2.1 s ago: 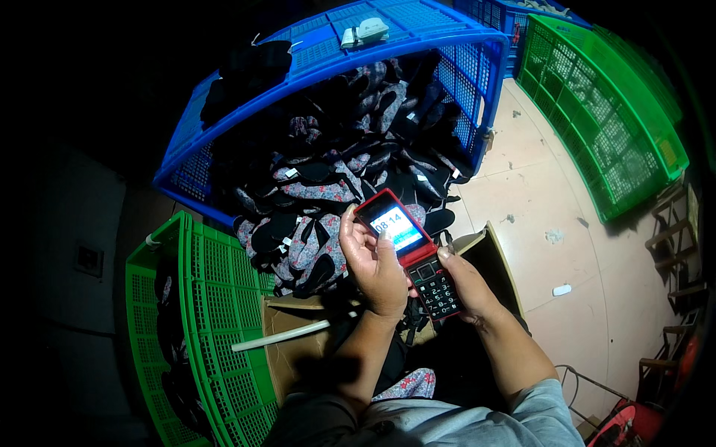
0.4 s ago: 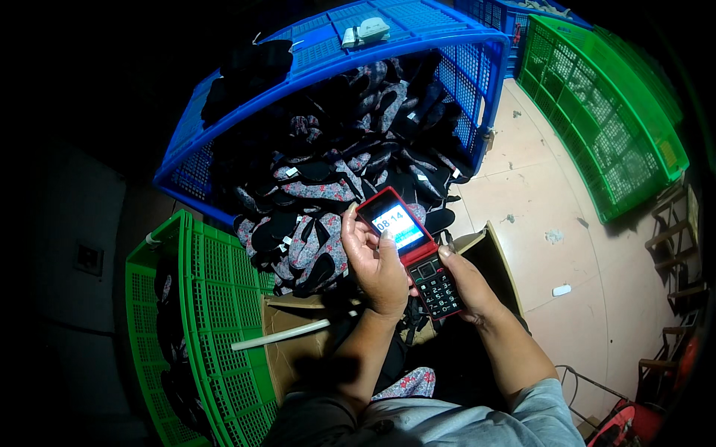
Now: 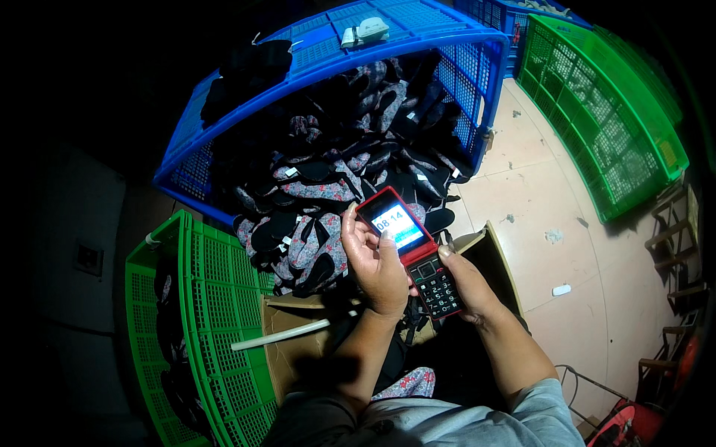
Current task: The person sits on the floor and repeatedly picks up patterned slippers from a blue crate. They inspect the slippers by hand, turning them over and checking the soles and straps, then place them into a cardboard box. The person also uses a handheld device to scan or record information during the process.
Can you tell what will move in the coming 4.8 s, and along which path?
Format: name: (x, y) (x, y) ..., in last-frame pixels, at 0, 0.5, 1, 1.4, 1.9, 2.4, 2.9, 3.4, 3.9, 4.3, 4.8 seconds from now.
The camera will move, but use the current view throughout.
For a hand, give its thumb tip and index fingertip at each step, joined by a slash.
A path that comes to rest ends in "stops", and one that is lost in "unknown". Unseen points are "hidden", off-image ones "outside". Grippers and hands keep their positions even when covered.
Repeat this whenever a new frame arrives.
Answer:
red flip phone: (414, 254) (414, 253) (415, 252) (415, 252) (415, 252) (415, 252) (415, 252) (429, 253) (478, 237) (504, 231) (467, 46)
small dark thread snips: (445, 239) (445, 239) (445, 239) (445, 239) (445, 239) (445, 239) (446, 239) (456, 239) (500, 223) (517, 222) (472, 237)
left hand: (387, 234)/(354, 206) (388, 235)/(355, 206) (391, 238)/(356, 206) (392, 239)/(356, 206) (393, 239)/(356, 205) (393, 239)/(356, 205) (394, 239)/(355, 205) (411, 224)/(384, 216) (465, 247)/(457, 231) (486, 249)/(485, 226) (443, 65)/(434, 51)

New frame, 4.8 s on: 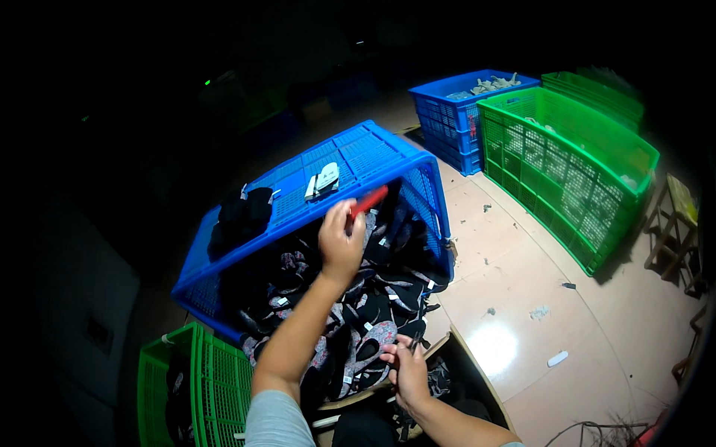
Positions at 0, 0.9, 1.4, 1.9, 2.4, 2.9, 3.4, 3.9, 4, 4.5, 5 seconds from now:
red flip phone: (366, 203) (377, 170) (376, 173) hidden hidden hidden hidden hidden hidden hidden hidden
small dark thread snips: (415, 343) (410, 346) (434, 334) (392, 380) (394, 442) outside outside outside outside outside outside
left hand: (362, 217)/(355, 206) (382, 183)/(372, 164) (381, 369)/(383, 357) outside outside outside outside outside stops
right hand: (403, 343)/(399, 338) (394, 347)/(391, 341) (417, 334)/(415, 327) (380, 392)/(377, 388) (378, 446)/(378, 440) outside outside outside outside outside outside

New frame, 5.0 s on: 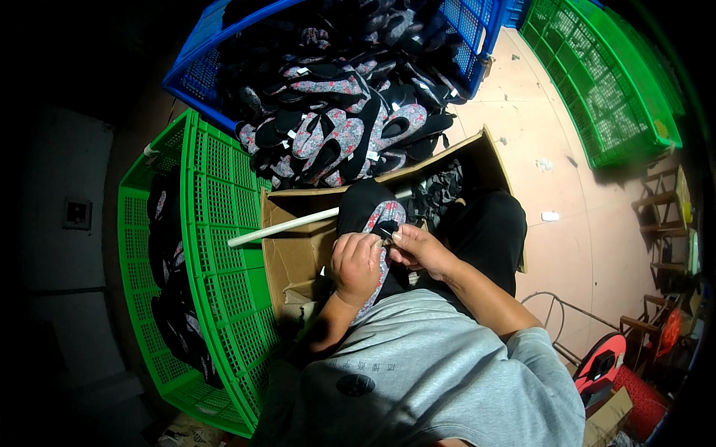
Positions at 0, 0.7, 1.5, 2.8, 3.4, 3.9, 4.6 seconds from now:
floral slipper with black sole: (379, 255) (374, 266) (374, 266) (379, 275) (388, 275) (372, 263) (373, 261)
small dark thread snips: (388, 235) (399, 243) (408, 224) hidden hidden (409, 243) (407, 250)
left hand: (379, 244)/(376, 239) (387, 211)/(389, 199) (379, 230)/(385, 201) (376, 252)/(379, 245) (389, 253)/(406, 241) (375, 232)/(371, 215) (362, 239)/(356, 220)
right hand: (395, 233)/(397, 246) (394, 251)/(391, 249) (391, 230)/(402, 218) (410, 255)/(400, 244) (391, 238)/(386, 239) (393, 251)/(393, 250) (389, 262)/(391, 255)

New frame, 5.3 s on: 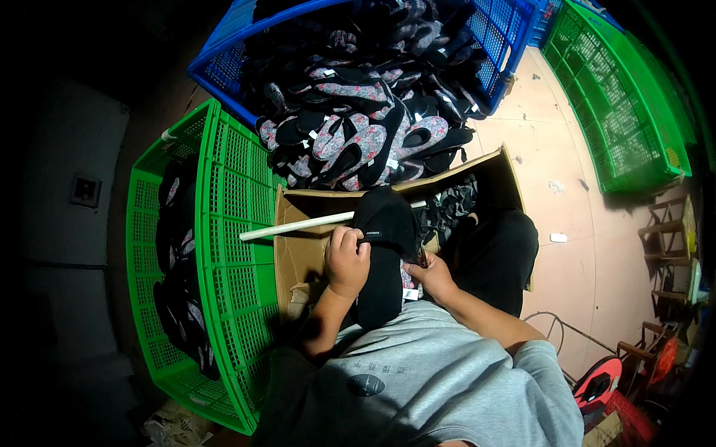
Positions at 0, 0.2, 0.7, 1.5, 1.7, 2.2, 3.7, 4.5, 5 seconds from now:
floral slipper with black sole: (384, 268) (383, 269) (381, 269) (358, 230) (367, 244) (368, 248) (374, 246) (374, 246) (401, 219)
small dark thread snips: (423, 258) (422, 258) (424, 255) (436, 248) (438, 246) (431, 248) (428, 253) (432, 239) (462, 241)
left hand: (361, 242)/(359, 237) (360, 241)/(359, 235) (369, 238)/(368, 233) (350, 232)/(350, 221) (373, 248)/(371, 236) (380, 254)/(378, 245) (382, 251)/(381, 240) (384, 251)/(384, 240) (413, 239)/(411, 227)
right hand: (404, 267)/(406, 263) (403, 266)/(404, 264) (406, 261)/(406, 261) (419, 260)/(414, 247) (423, 254)/(419, 249) (412, 257)/(414, 239) (430, 254)/(426, 254) (437, 240)/(432, 241) (444, 243)/(450, 228)

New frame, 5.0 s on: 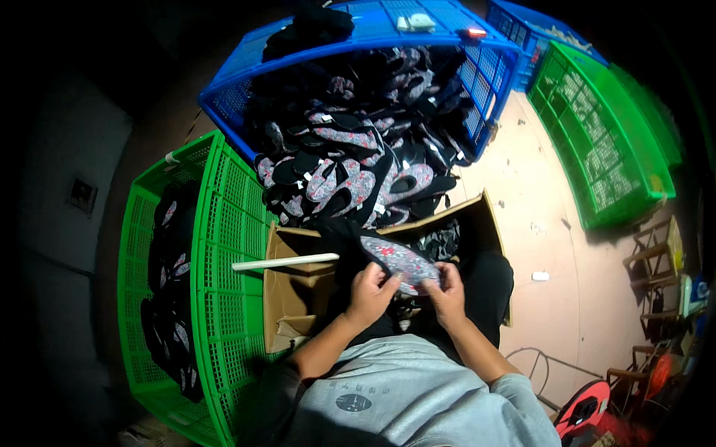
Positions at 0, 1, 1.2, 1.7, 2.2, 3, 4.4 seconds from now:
floral slipper with black sole: (386, 258) (384, 295) (380, 296) (380, 276) (376, 271) (362, 264) (368, 258)
small dark thread snips: (442, 279) (403, 293) (397, 289) (399, 251) (399, 247) (386, 264) (394, 276)
left hand: (396, 278)/(395, 266) (380, 279)/(377, 280) (373, 277)/(366, 279) (373, 281)/(364, 270) (379, 293)/(366, 282) (339, 272)/(335, 270) (347, 247)/(345, 245)
right hand: (425, 281)/(431, 268) (387, 301)/(402, 297) (380, 297)/(396, 295) (378, 261)/(383, 260) (377, 254)/(384, 255) (366, 267)/(373, 268) (394, 288)/(387, 270)

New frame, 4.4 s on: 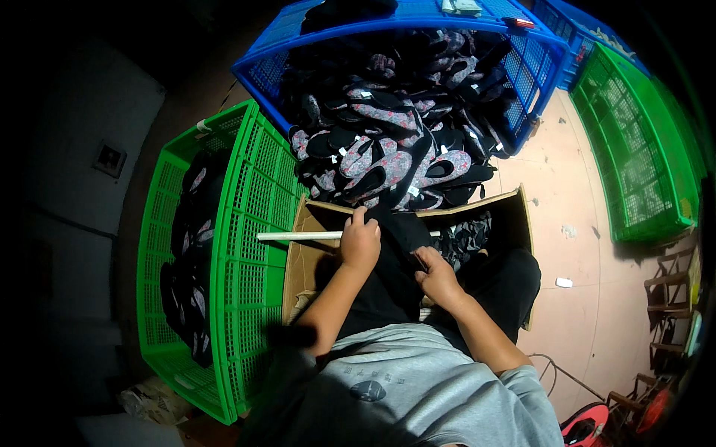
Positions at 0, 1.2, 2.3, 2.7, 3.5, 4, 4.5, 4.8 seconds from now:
floral slipper with black sole: (396, 240) (386, 265) (404, 277) (409, 275) (404, 275) (390, 269) (414, 255) (421, 246)
small dark thread snips: (421, 263) (438, 268) (430, 255) (430, 247) (422, 266) (458, 260) (470, 260) (477, 251)
left hand: (376, 227)/(373, 225) (342, 226)/(352, 212) (403, 264)/(405, 227) (413, 258)/(408, 220) (401, 255)/(397, 231) (378, 292)/(349, 258) (375, 274)/(373, 259) (378, 261)/(377, 247)
right hand: (419, 274)/(414, 255) (428, 284)/(422, 269) (424, 262)/(422, 245) (425, 248)/(425, 238) (413, 273)/(412, 262) (441, 268)/(449, 262) (455, 264)/(465, 253) (474, 241)/(485, 226)

